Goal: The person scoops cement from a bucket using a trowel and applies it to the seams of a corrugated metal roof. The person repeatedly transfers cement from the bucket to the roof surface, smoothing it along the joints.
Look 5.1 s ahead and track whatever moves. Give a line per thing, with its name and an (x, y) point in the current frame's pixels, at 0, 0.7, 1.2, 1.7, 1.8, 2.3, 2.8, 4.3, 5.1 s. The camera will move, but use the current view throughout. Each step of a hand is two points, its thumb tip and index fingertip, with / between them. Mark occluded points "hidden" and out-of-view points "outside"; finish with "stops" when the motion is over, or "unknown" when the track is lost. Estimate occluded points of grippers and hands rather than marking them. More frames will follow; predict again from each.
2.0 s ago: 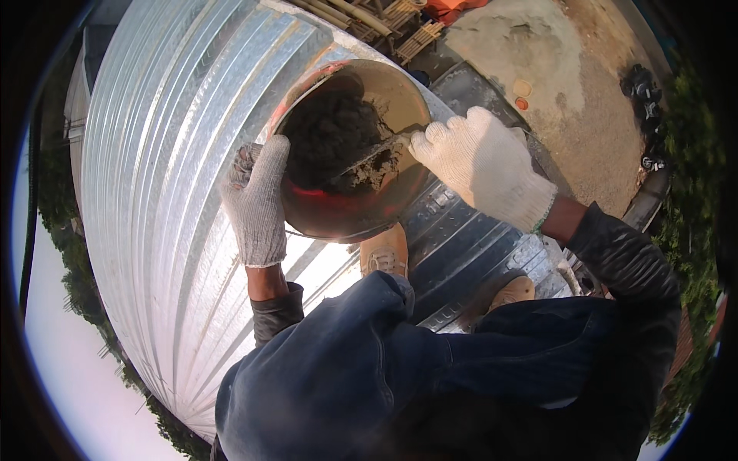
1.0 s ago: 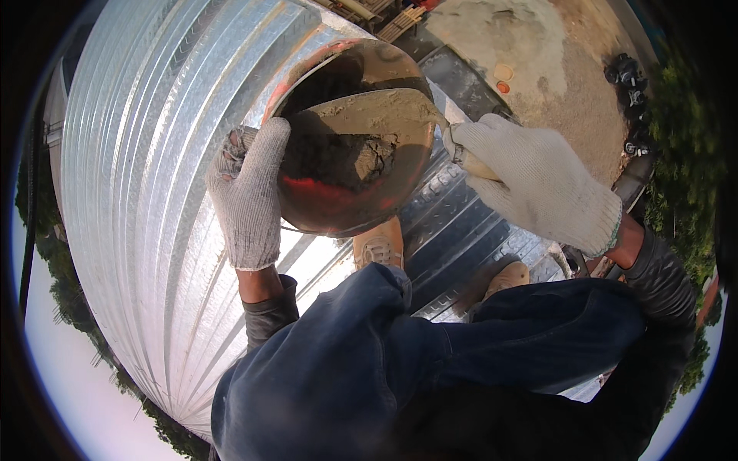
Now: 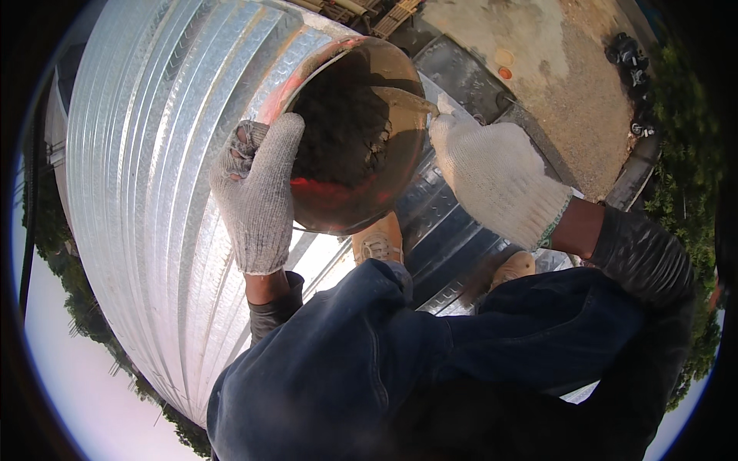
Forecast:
red cement bucket: (345, 136) (332, 132) (344, 135) (345, 142) (344, 140) (332, 137) (335, 142) (255, 154) (265, 143)
wooden-handled trowel: (394, 99) (337, 149) (383, 153) (392, 158) (379, 172) (370, 117) (414, 114) (422, 75) (461, 95)
left hand: (286, 124)/(279, 132) (249, 128)/(255, 136) (270, 128)/(271, 140) (267, 137)/(266, 152) (264, 137)/(264, 150) (245, 137)/(249, 147) (265, 138)/(265, 150) (180, 168)/(188, 162) (193, 161)/(200, 153)
right hand: (449, 164)/(451, 139) (425, 200)/(410, 166) (452, 194)/(448, 174) (439, 197)/(448, 184) (425, 206)/(429, 192) (432, 143)/(428, 121) (473, 159)/(487, 142) (451, 134)/(457, 116) (492, 158)/(497, 144)

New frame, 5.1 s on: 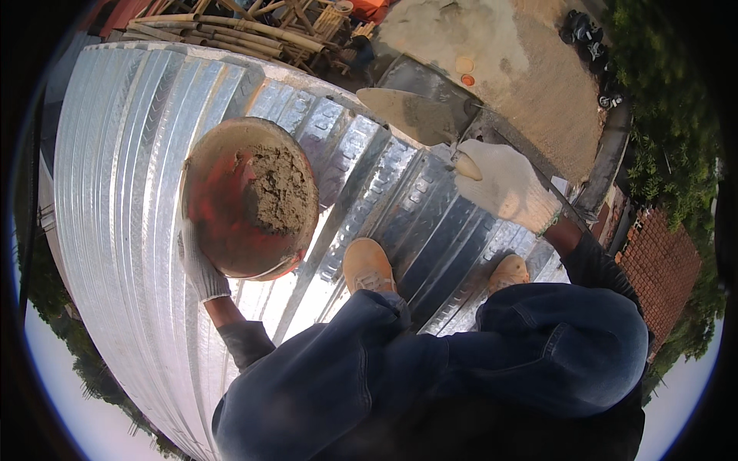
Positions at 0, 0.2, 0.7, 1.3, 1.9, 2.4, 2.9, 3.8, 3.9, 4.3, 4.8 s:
red cement bucket: (250, 198) (260, 195) (258, 188) (259, 205) (269, 180) (268, 138) (267, 131) (263, 138) stops
wooden-handled trowel: (422, 123) (423, 131) (290, 86) (384, 117) (372, 124) (355, 117) (306, 137) (284, 150) (294, 144) (308, 125) (288, 168)
left hand: (186, 224)/(191, 215) (193, 219)/(200, 210) (193, 213)/(202, 205) (206, 242)/(212, 255) (184, 180)/(190, 186) (209, 130)/(205, 155) (222, 113)/(217, 145) (209, 121)/(208, 150) (213, 118)/(211, 147) (216, 118)/(215, 144) (211, 121)/(213, 144)
right hand: (461, 178)/(464, 163) (454, 201)/(458, 184) (333, 169)/(361, 138) (429, 159)/(430, 143) (410, 170)/(402, 153) (430, 178)/(414, 145) (345, 159)/(357, 157) (320, 170)/(332, 159) (331, 162)/(348, 152) (340, 145)/(357, 141) (322, 197)/(330, 186)

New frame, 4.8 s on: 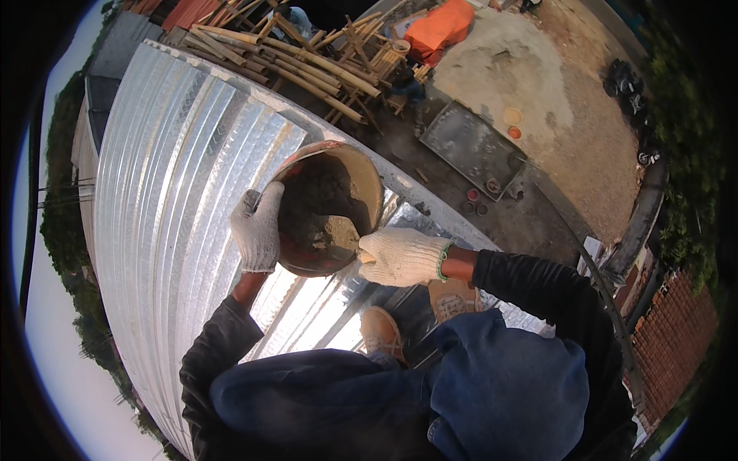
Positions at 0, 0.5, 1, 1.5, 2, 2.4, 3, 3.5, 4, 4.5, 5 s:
red cement bucket: (325, 209) (317, 207) (307, 210) (313, 210) (310, 212) (312, 211) (314, 212) (315, 209) stops
wooden-handled trowel: (339, 239) (330, 219) (327, 231) (330, 230) (331, 232) (332, 230) (333, 229) (336, 209) (352, 210) (335, 225) (325, 214)
left hand: (276, 185)/(275, 203) (258, 187)/(262, 205) (247, 194)/(247, 217) (256, 191)/(250, 211) (261, 193)/(249, 208) (260, 193)/(251, 210) (260, 193)/(251, 211) (262, 189)/(253, 208) (276, 184)/(264, 201) (276, 180)/(264, 198) (273, 182)/(261, 203)
right hand: (365, 270)/(373, 260) (371, 252)/(369, 240) (365, 260)/(361, 251) (364, 260)/(363, 251) (363, 264)/(361, 253) (362, 263)/(363, 252) (361, 265)/(362, 252) (372, 253)/(376, 237) (389, 237)/(400, 226) (368, 252)/(374, 240) (360, 241)/(375, 227)

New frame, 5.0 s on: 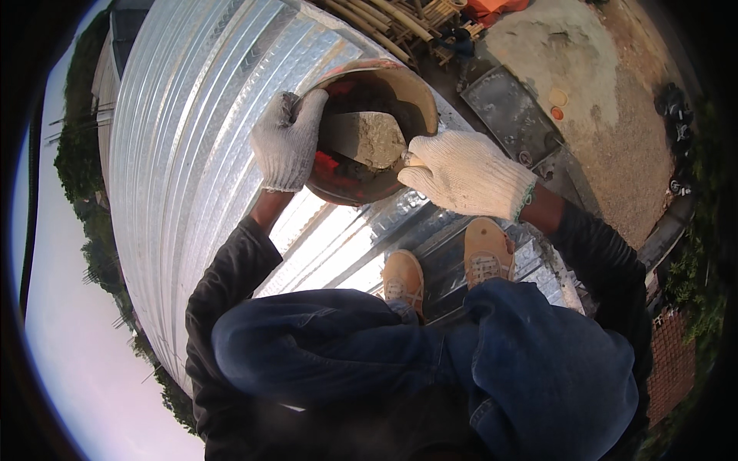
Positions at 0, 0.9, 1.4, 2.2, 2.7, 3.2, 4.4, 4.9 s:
red cement bucket: (368, 131) (369, 134) (347, 127) (368, 129) stops
wooden-handled trowel: (375, 139) (381, 173) (453, 163) (484, 163) (462, 146) (396, 151) (434, 137) (387, 164)
left hand: (320, 95)/(300, 118) (323, 96)/(304, 114) (281, 95)/(279, 118) (312, 86)/(299, 111) (322, 84)/(305, 106) (334, 88)/(312, 107) (326, 98)/(307, 117) (324, 95)/(305, 111)
right hand: (410, 175)/(427, 165) (411, 204)/(430, 195) (491, 217)/(496, 195) (499, 219)/(500, 198) (503, 210)/(502, 188) (430, 184)/(434, 176) (461, 169)/(474, 162) (420, 204)/(428, 194)

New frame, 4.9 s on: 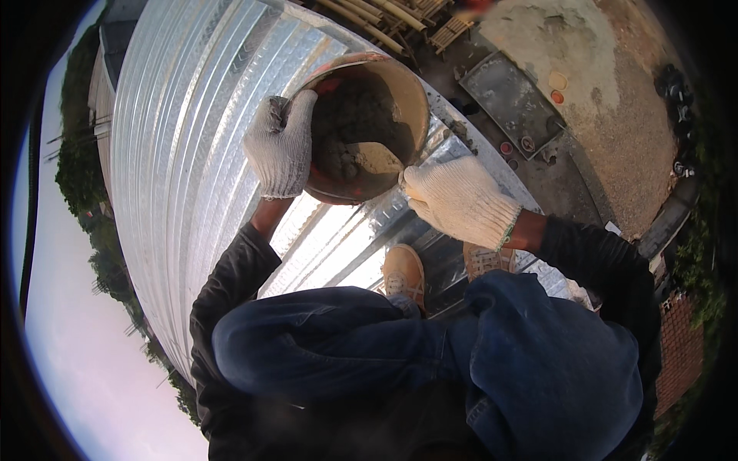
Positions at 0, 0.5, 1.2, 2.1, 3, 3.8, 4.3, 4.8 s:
red cement bucket: (360, 128) (353, 125) (336, 124) (338, 123) (325, 124) (324, 125) (322, 125) (327, 120)
wooden-handled trowel: (378, 159) (389, 159) (475, 126) (488, 149) (498, 142) (493, 142) (476, 134) (482, 155)
left hand: (308, 95)/(292, 112) (295, 92)/(288, 109) (268, 96)/(270, 115) (270, 93)/(270, 114) (258, 103)/(263, 117) (257, 104)/(263, 117) (256, 106)/(262, 115) (265, 88)/(268, 101)
right hand: (414, 198)/(422, 188) (433, 206)/(445, 187) (503, 190)/(509, 171) (519, 224)/(523, 195) (553, 196)/(542, 170) (534, 201)/(526, 166) (495, 192)/(494, 159) (500, 220)/(497, 198)

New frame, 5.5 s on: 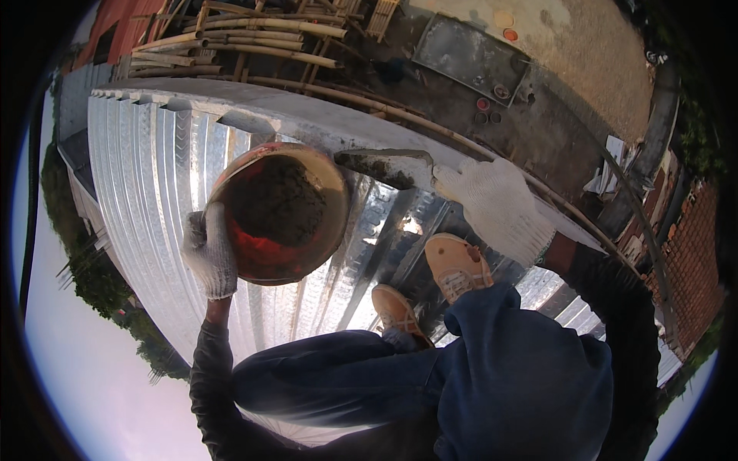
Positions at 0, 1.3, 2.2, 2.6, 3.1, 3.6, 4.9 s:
wooden-handled trowel: (404, 154) (308, 182) (313, 230) (306, 251) (297, 212) (314, 216) (301, 223)
left hand: (213, 208)/(216, 222) (237, 193)/(231, 206) (229, 212)/(233, 225) (228, 201)/(233, 216) (222, 194)/(226, 208) (220, 201)/(225, 215) (227, 209)/(229, 224)
right hand: (471, 207)/(448, 181) (368, 211)/(365, 192) (360, 263)/(375, 251) (341, 288)/(347, 273) (345, 229)/(332, 216) (371, 245)/(360, 227) (360, 229)/(346, 218)

